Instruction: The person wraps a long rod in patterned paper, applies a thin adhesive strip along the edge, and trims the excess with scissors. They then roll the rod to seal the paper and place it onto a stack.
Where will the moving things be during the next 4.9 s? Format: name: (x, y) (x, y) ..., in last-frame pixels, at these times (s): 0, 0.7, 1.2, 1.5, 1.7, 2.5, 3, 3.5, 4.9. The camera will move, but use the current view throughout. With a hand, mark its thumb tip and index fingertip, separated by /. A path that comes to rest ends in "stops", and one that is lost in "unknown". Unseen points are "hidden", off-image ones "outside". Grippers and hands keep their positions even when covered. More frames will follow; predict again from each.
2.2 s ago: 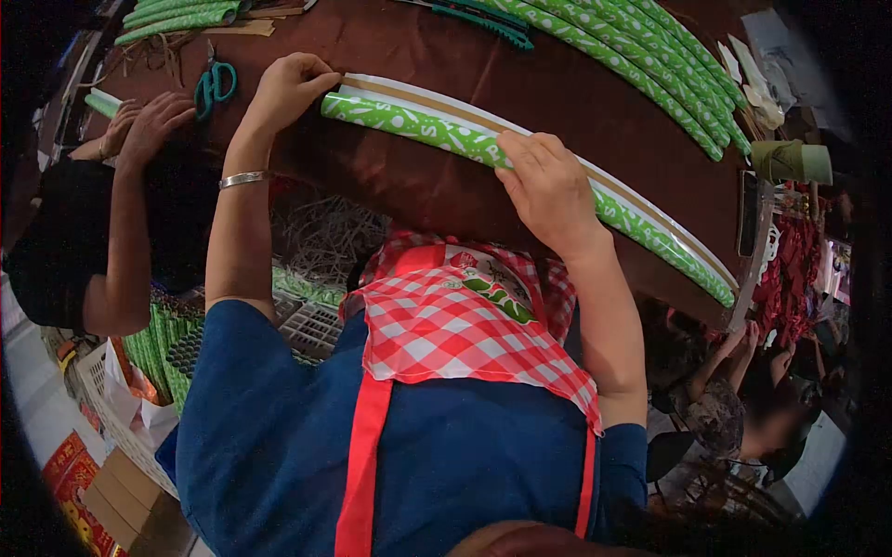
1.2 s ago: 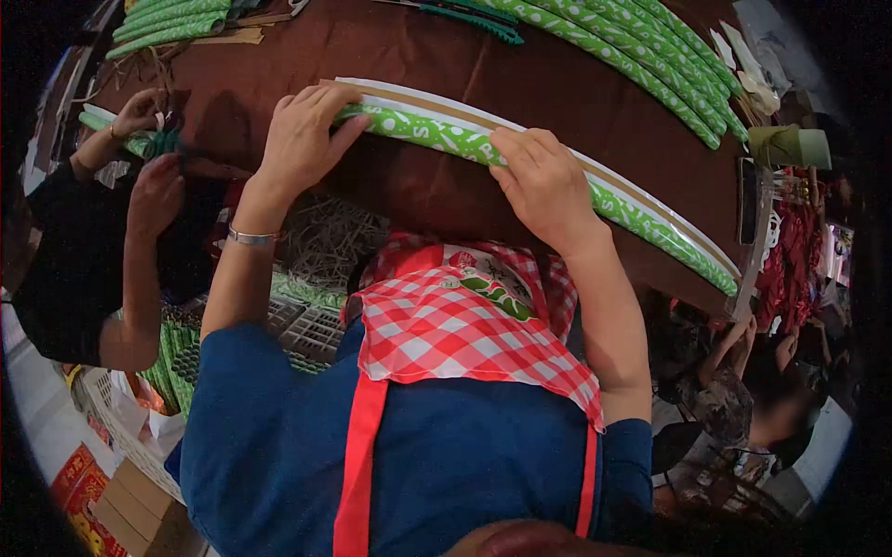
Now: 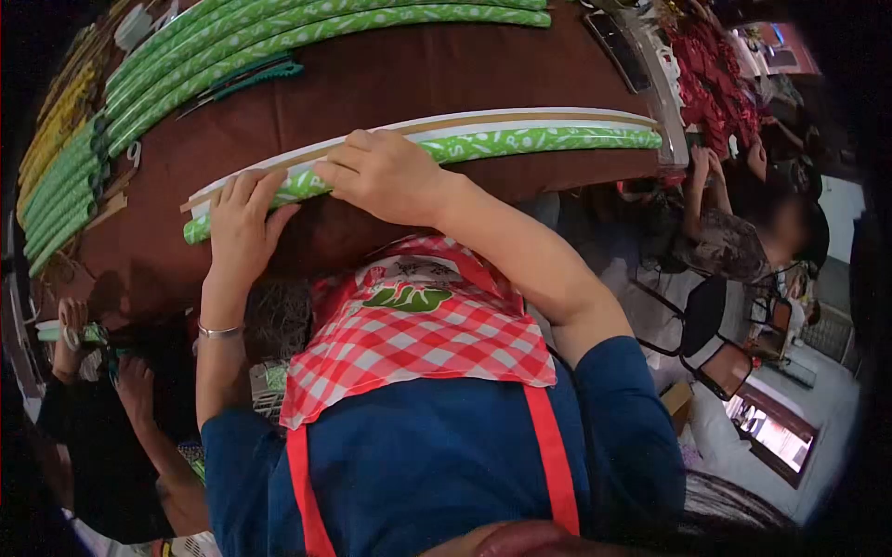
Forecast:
long rod wrapped in green patterned paper: (422, 150) (433, 155) (398, 122) (395, 129) (382, 136) (414, 170) (427, 168) (430, 156) (427, 120)
left hand: (287, 206)/(281, 170) (245, 225)/(234, 196) (336, 149)/(318, 127) (341, 161)/(318, 134) (341, 168)/(311, 143) (331, 215)/(311, 190) (297, 224)/(281, 199) (275, 201)/(263, 179) (254, 118)/(248, 122)
right hand: (341, 190)/(325, 168) (517, 162)/(537, 135) (521, 130)/(533, 109) (518, 125)/(528, 110) (493, 136)/(509, 111) (503, 151)/(512, 137) (541, 139)/(549, 134) (544, 120)/(549, 123) (513, 57)/(523, 66)

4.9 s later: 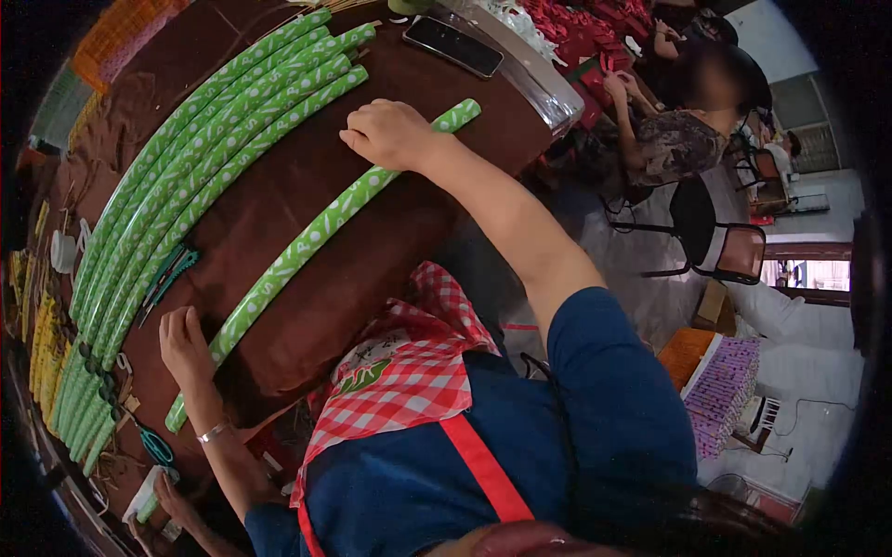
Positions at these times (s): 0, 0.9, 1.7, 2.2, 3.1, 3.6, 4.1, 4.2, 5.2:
long rod wrapped in green patterned paper: (308, 241) (288, 271) (267, 284) (268, 283) (278, 274) (286, 266) (302, 250) (303, 247) (307, 243)
left hand: (188, 311)/(187, 314) (313, 296)/(277, 261) (192, 407)/(152, 421) (308, 319)/(241, 292) (273, 323)/(216, 303) (379, 276)/(338, 225) stops
right hand: (344, 136)/(361, 136) (339, 239)/(337, 208) (338, 235)/(336, 205) (336, 233)/(331, 202) (339, 230)/(335, 195) (346, 220)/(317, 195) (398, 197)/(394, 142) (420, 177)/(422, 122) (401, 219)/(405, 160)

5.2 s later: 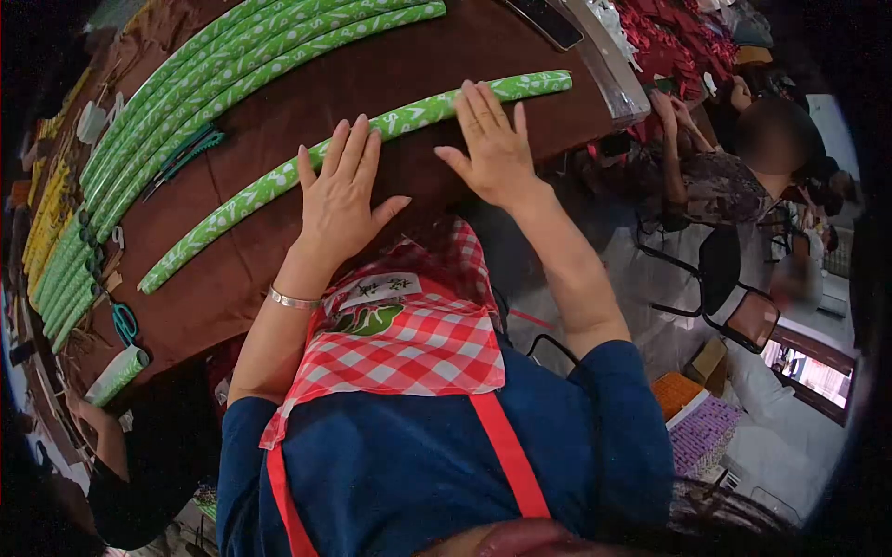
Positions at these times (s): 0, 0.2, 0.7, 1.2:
long rod wrapped in green patterned paper: (337, 146) (337, 147) (314, 160) (281, 170)
left hand: (401, 196)/(374, 132) (401, 198)/(373, 133) (396, 196)/(369, 131) (188, 282)/(150, 271)
right hand: (441, 151)/(461, 94) (475, 135)/(500, 85) (392, 158)/(376, 116) (379, 137)/(373, 101)

